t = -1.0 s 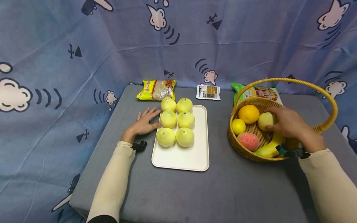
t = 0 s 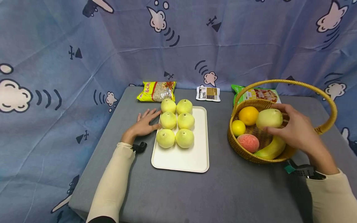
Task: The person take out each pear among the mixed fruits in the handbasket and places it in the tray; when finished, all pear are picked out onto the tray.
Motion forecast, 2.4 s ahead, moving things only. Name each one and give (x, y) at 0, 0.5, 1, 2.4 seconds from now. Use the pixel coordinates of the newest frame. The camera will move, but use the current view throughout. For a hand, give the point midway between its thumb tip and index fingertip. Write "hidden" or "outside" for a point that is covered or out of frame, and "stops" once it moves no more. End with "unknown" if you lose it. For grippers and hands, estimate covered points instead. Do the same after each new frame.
pale yellow-green pear: (269, 120) (238, 132) (203, 147) (172, 157)
right hand: (272, 117) (241, 130) (206, 146) (174, 158)

